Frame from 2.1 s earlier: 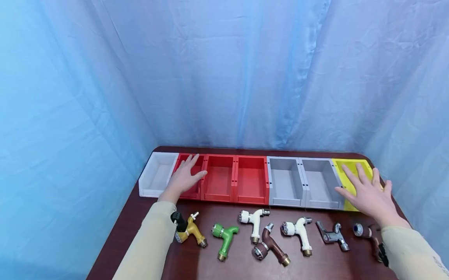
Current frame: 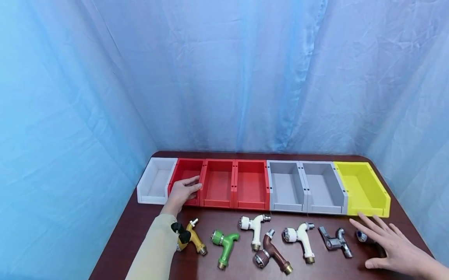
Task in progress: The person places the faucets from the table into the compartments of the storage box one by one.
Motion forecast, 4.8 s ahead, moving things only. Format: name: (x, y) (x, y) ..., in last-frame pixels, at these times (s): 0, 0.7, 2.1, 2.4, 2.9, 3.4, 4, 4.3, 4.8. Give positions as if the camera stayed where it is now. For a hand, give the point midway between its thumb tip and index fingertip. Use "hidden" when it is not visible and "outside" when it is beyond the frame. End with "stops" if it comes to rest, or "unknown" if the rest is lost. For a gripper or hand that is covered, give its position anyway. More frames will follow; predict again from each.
brown faucet: (376, 244) (376, 244) (376, 244) (376, 244) (376, 244) (374, 241) (373, 236) (374, 232) (375, 225)
right hand: (355, 238) (355, 243) (363, 248) (365, 250) (363, 249) (362, 247) (362, 241) (365, 238) (367, 231)

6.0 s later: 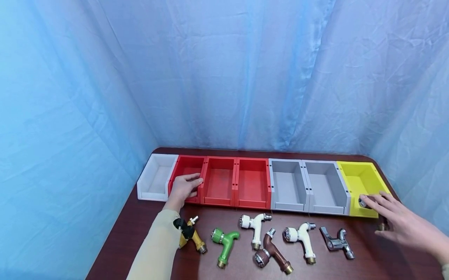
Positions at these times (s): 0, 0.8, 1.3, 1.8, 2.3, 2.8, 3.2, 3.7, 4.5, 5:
brown faucet: (378, 211) (376, 198) (373, 190) (370, 187) (367, 186) (367, 186) (364, 189) (359, 190) stops
right hand: (369, 216) (367, 202) (360, 196) (356, 194) (356, 191) (355, 191) (355, 190) (358, 191) (355, 206) (348, 216)

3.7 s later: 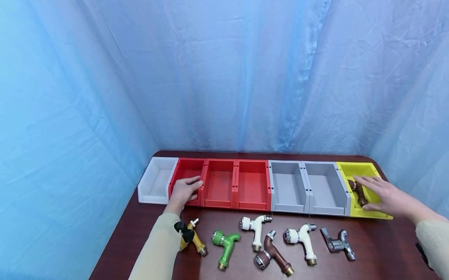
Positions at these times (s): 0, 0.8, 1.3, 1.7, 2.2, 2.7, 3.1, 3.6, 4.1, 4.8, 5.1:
right hand: (358, 192) (355, 206) (348, 217) (343, 227) (340, 237) (339, 247) (339, 252) (339, 252) (338, 250) (328, 249) (325, 245)

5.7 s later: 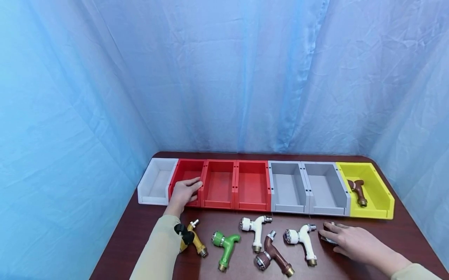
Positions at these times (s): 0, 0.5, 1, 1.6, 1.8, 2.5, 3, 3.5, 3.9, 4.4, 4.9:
chrome faucet: (333, 238) (334, 235) (334, 239) (332, 233) (331, 230) (328, 206) (326, 194) (325, 187) (325, 182) (321, 183) (319, 189)
right hand: (326, 241) (330, 244) (332, 246) (330, 243) (331, 239) (331, 214) (328, 200) (324, 191) (326, 189) (317, 184) (316, 187)

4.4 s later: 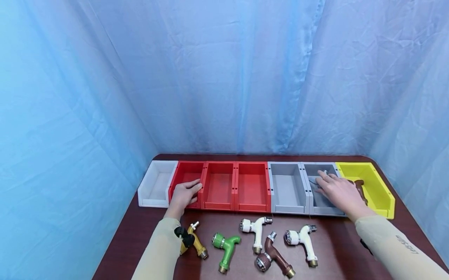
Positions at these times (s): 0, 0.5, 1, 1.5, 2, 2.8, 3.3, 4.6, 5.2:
white faucet: (304, 239) (304, 239) (304, 239) (304, 239) (304, 239) (304, 239) (304, 239) (300, 227) (300, 215)
right hand: (317, 185) (316, 188) (316, 197) (311, 217) (306, 243) (301, 257) (298, 255) (295, 242) (295, 229)

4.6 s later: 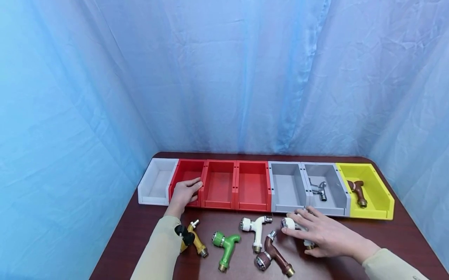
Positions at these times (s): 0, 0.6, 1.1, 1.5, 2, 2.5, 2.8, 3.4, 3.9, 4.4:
white faucet: (300, 227) (300, 214) (300, 205) (300, 197) (297, 190) (294, 187) (292, 187) stops
right hand: (295, 241) (295, 229) (294, 218) (294, 211) (292, 204) (288, 200) stops

